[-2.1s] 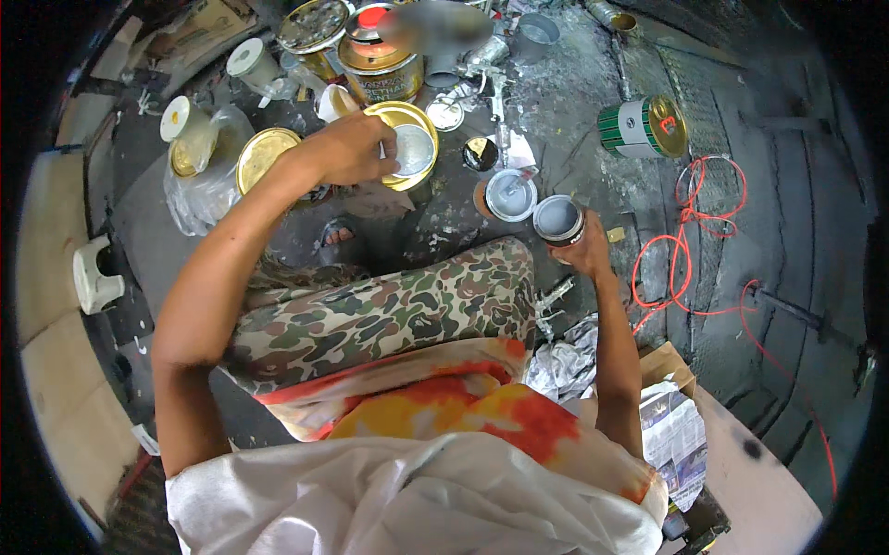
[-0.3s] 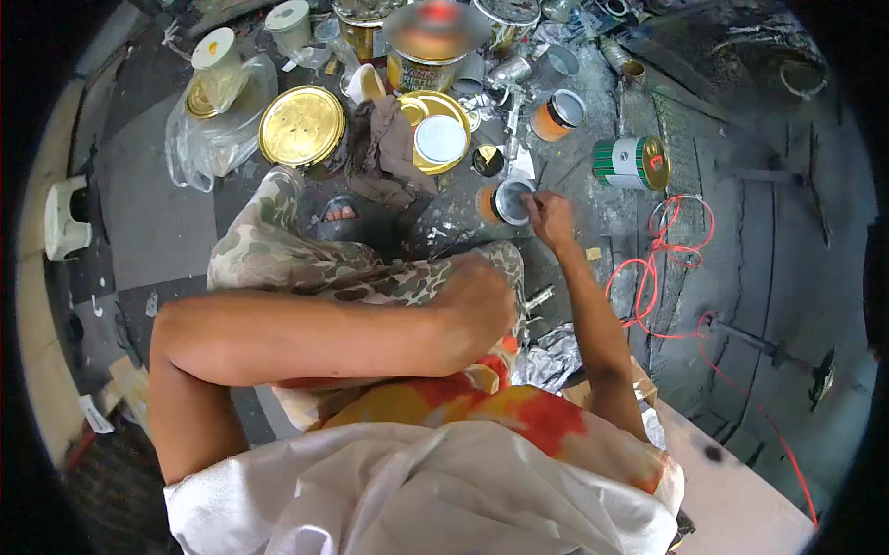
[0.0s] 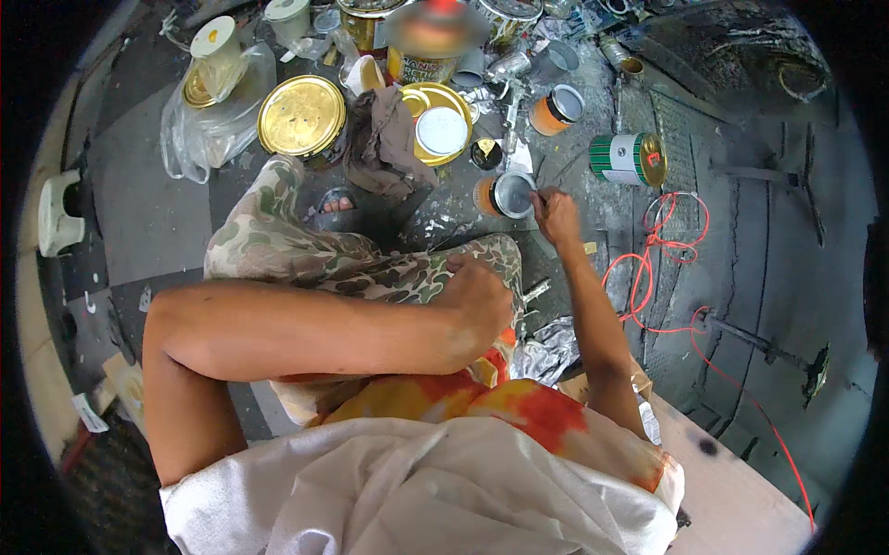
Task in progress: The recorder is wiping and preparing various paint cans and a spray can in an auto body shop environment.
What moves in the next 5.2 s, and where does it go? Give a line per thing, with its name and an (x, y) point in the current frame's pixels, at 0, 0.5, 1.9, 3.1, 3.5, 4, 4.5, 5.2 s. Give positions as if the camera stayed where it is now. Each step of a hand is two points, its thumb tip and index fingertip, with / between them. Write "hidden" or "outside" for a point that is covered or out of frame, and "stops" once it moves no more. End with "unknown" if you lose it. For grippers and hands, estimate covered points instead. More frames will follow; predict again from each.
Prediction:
left hand: (465, 323)/(464, 317) (470, 318)/(467, 308) (451, 302)/(453, 295) stops
right hand: (532, 198)/(539, 200) (528, 198)/(534, 198) (519, 195)/(528, 197) (528, 192)/(533, 195) (524, 189)/(528, 192) (525, 193)/(530, 195) (571, 203)/(574, 204) (494, 161)/(514, 111)

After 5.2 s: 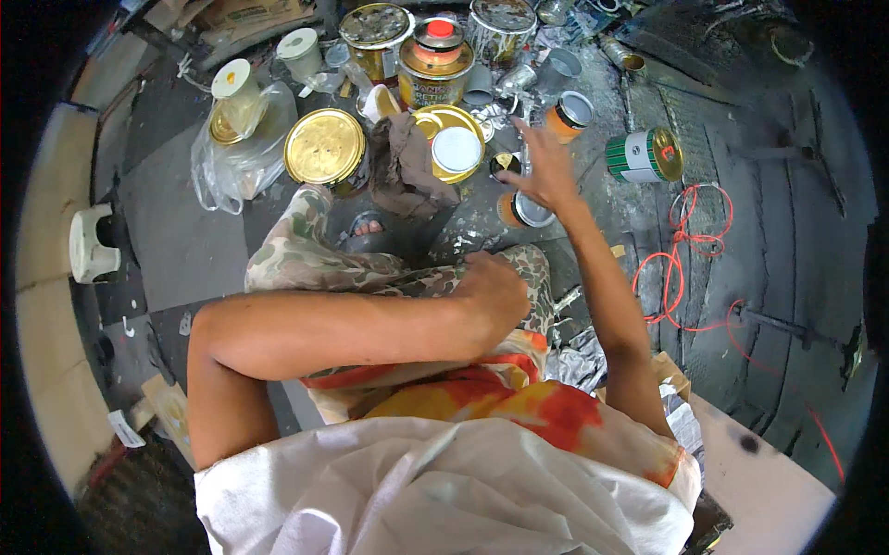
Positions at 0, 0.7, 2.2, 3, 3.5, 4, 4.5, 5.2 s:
small round metal lid: (456, 150) (446, 157) (428, 159) (434, 160) (388, 160) (345, 201) (338, 203) (478, 136)
left hand: (478, 312)/(484, 302) (489, 307)/(495, 289) (486, 298)/(492, 287) (483, 295)/(486, 290) (479, 293)/(486, 282) (482, 324)/(481, 309) (480, 324)/(467, 308) (465, 306)/(457, 290)
right hand: (511, 174)/(523, 124) (465, 186)/(428, 123) (430, 184)/(415, 129) (432, 186)/(428, 132) (428, 167)/(441, 114) (395, 226)/(400, 220) (356, 208)/(361, 202) (500, 166)/(507, 152)

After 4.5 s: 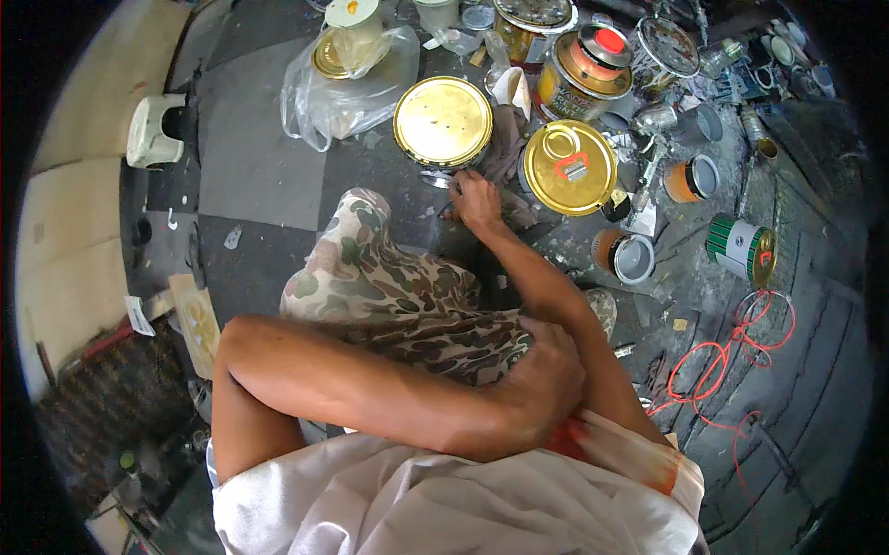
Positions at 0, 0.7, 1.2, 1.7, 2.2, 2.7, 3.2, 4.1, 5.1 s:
small round metal lid: (436, 178) (620, 188) (706, 183) stops
brown rag: (506, 160) (506, 160) (506, 160) (506, 160) (477, 197) (514, 229) (501, 213) stops
metal hardener can: (600, 53) (600, 53) (600, 53) (600, 53) (600, 53) (605, 54) (672, 128) (711, 252) (688, 197)
red screw cap: (610, 40) (610, 40) (610, 40) (610, 40) (610, 40) (611, 47) (698, 136) (764, 285) (715, 210)
left hand: (543, 382)/(536, 359) (537, 360)/(535, 338) (561, 331)/(555, 320) (575, 246)/(571, 229) (569, 66)/(547, 39) (606, 81)/(580, 27) (644, 145)/(686, 86) (690, 301)/(749, 194) (660, 240)/(724, 145)
right hand: (452, 187)/(460, 182) (624, 223)/(638, 213) (720, 190)/(726, 202) (626, 219)/(625, 214) (485, 210)/(483, 192) (520, 261)/(520, 248) (675, 129)/(692, 136) (750, 242)/(764, 250) (706, 208)/(725, 199)

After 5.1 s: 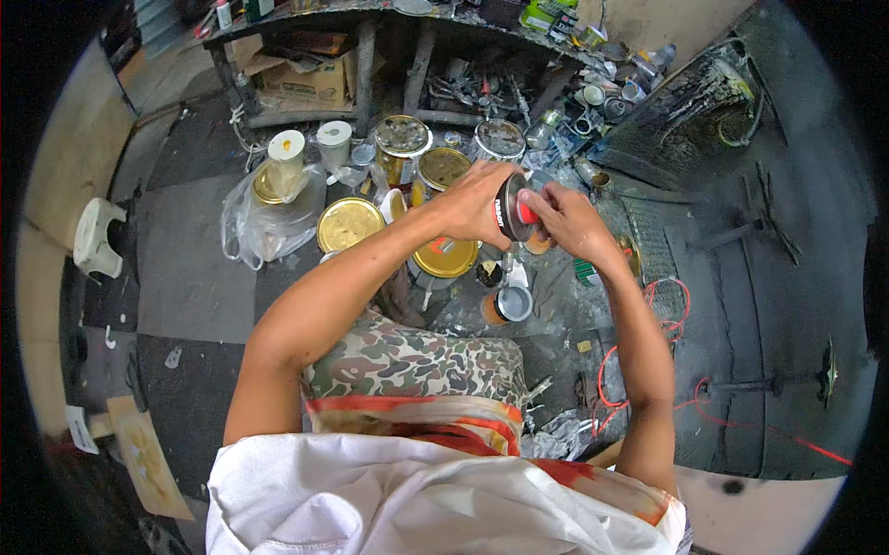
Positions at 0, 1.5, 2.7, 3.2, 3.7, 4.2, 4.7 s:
metal hardener can: (506, 207) (456, 205) (488, 282) (486, 282) (486, 283) (488, 300) (485, 351)
red screw cap: (528, 208) (459, 252) stops
left hand: (505, 244)/(521, 172) (444, 232)/(453, 177) (461, 308)/(499, 266) (460, 306)/(491, 266) (459, 307)/(493, 266) (459, 323)/(502, 287) (457, 354)/(514, 336)
right hand: (523, 210)/(538, 204) (491, 222)/(497, 214) (551, 273)/(544, 263) (554, 264)/(548, 258) (555, 263)/(551, 263) (506, 321)/(506, 308) (497, 366)/(495, 357)

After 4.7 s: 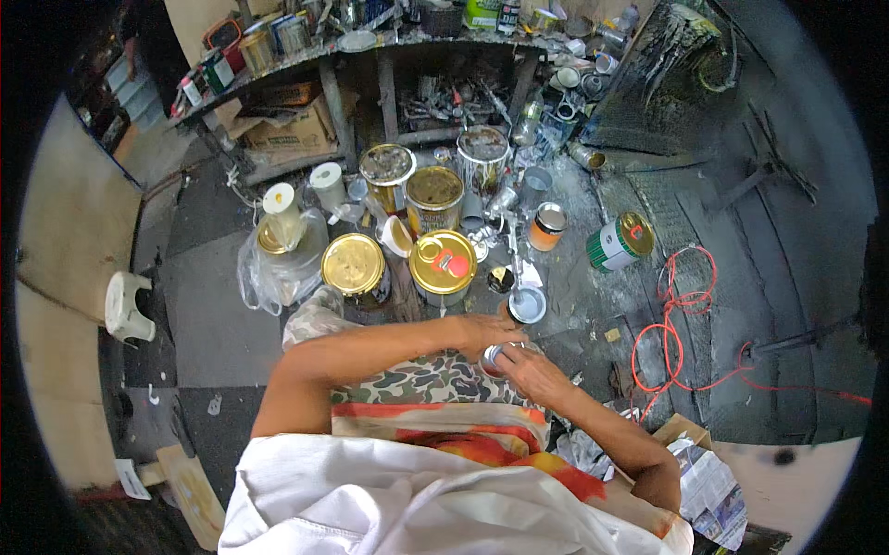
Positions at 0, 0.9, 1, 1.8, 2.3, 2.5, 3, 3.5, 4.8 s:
metal hardener can: (496, 358) hidden hidden (507, 350) (504, 321) (494, 309) (484, 316) (473, 309) (473, 309)
left hand: (471, 365)/(524, 339) (497, 374)/(524, 351) (497, 375)/(524, 350) (484, 376)/(503, 332) (497, 347)/(489, 305) (487, 337)/(480, 291) (474, 340)/(479, 301) (486, 332)/(485, 323) (533, 236)/(543, 223)
right hand: (508, 371)/(504, 363) (506, 371)/(508, 365) (504, 372)/(507, 366) (555, 398)/(559, 396) (516, 381)/(525, 381) (516, 379)/(523, 380) (521, 377)/(525, 373) (520, 375)/(523, 370) (556, 229)/(543, 223)

